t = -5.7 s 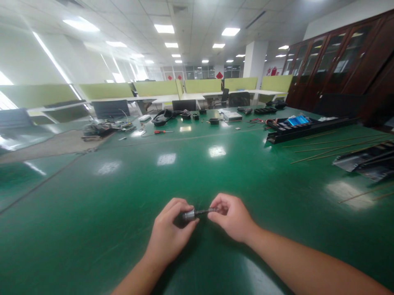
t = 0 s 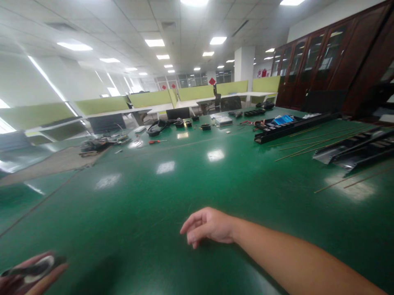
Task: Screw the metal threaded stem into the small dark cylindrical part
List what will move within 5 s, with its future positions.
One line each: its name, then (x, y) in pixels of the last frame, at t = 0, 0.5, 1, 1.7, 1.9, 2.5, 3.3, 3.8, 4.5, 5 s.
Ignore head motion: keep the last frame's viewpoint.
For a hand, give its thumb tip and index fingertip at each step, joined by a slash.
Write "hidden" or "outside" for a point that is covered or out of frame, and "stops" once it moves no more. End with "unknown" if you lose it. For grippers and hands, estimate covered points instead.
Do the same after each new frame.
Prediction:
dark cylindrical part with metal stem: hidden (191, 208) (194, 213) stops
right hand: (186, 243)/(182, 235) (206, 213)/(201, 194) (202, 217)/(197, 199) (204, 221)/(196, 204) (203, 220)/(196, 205) (200, 220)/(197, 214) stops

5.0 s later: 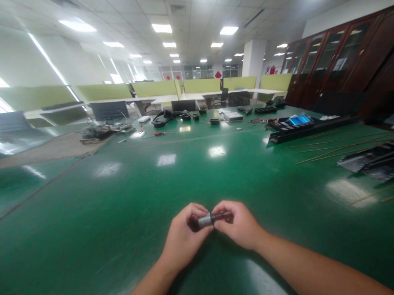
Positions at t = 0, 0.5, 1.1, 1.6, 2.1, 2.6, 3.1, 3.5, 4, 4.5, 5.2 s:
left hand: (212, 224)/(206, 221) (213, 225)/(207, 223) (211, 225)/(205, 222) (210, 224)/(206, 221) (209, 223)/(205, 220) (209, 223)/(205, 219) (208, 223)/(205, 218) (208, 221)/(204, 217) (207, 221)/(203, 216) (206, 220)/(203, 213) (205, 220)/(201, 212)
right hand: (217, 224)/(212, 218) (216, 224)/(213, 220) (217, 223)/(214, 219) (217, 222)/(215, 219) (216, 220)/(216, 217) (216, 219)/(217, 217) (216, 218)/(217, 216) (217, 216)/(218, 214) (218, 214)/(219, 213) (219, 212)/(220, 212) (219, 211)/(220, 211)

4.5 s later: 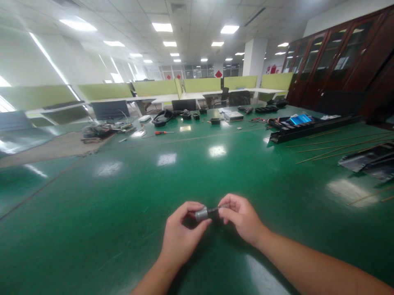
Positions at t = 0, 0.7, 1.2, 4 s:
right hand: (219, 211)/(220, 211) (220, 210)/(221, 209) (220, 208)/(221, 209) (214, 210)/(213, 216)

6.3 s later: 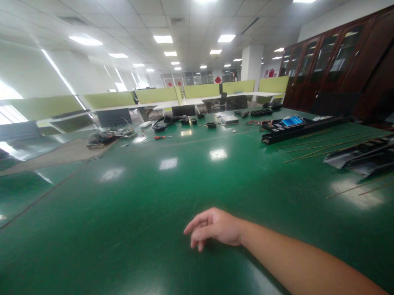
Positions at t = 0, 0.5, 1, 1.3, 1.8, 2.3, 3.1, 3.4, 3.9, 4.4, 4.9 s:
dark cylindrical part with metal stem: hidden hidden (137, 227) (188, 206) (194, 215) stops
right hand: (192, 240)/(185, 236) (191, 241)/(185, 237) (197, 218)/(197, 216) (209, 214)/(204, 202) (209, 220)/(202, 207) (206, 221)/(200, 217) (202, 220)/(199, 216) stops

